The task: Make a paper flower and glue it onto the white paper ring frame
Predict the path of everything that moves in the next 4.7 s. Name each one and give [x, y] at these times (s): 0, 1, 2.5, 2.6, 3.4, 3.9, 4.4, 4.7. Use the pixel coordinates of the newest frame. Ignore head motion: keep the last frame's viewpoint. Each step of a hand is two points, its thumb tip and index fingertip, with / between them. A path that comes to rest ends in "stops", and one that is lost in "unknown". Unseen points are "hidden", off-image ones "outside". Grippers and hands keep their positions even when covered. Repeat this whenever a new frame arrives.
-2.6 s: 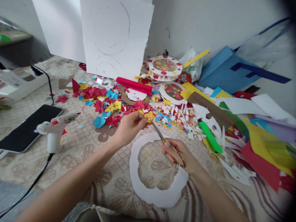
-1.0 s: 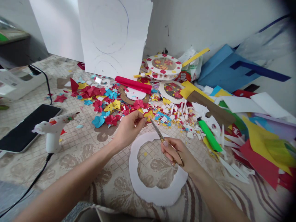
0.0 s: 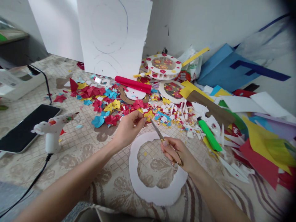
gold-handled scissors: [166, 143] [166, 143] [168, 140] [169, 140] [169, 142] [182, 130] [195, 151] [198, 153]
right hand: [161, 140]/[164, 152] [162, 140]/[163, 153] [165, 137]/[165, 151] [166, 137]/[165, 150] [165, 139]/[166, 152] [180, 135]/[187, 138] [193, 156]/[198, 156] [200, 160]/[201, 155]

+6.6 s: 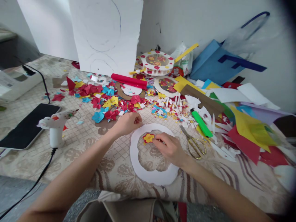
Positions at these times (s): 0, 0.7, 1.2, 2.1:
left hand: [141, 125]/[141, 124] [142, 129]/[141, 126] [142, 138]/[144, 126] [144, 132]/[144, 121]

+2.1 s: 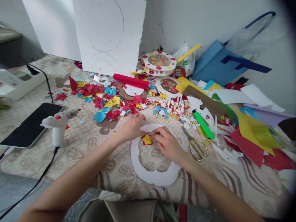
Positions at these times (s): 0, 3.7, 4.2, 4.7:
yellow and red paper flower: [147, 140] [141, 140] stops
left hand: [145, 133]/[145, 121] [10, 110]/[26, 113] unknown
right hand: [159, 140]/[150, 139] [181, 129]/[178, 125] stops

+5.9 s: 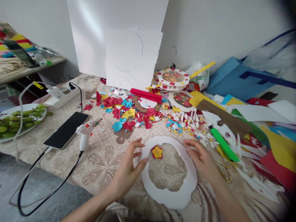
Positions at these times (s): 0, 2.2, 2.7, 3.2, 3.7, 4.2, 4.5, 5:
white paper ring frame: [168, 171] [156, 171] [160, 164] [160, 159] stops
left hand: [145, 157]/[145, 148] [138, 142]/[136, 135] [143, 137]/[139, 129] [145, 134]/[142, 129] [141, 127]/[139, 124] [150, 113]/[150, 115] [144, 112]/[144, 120] [145, 115]/[142, 125]

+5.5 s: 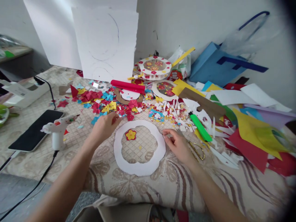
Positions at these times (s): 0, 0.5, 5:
left hand: [123, 120]/[118, 124] [120, 142]/[118, 132] unknown
right hand: [165, 136]/[163, 132] [164, 136]/[162, 131] [211, 124]/[212, 122]

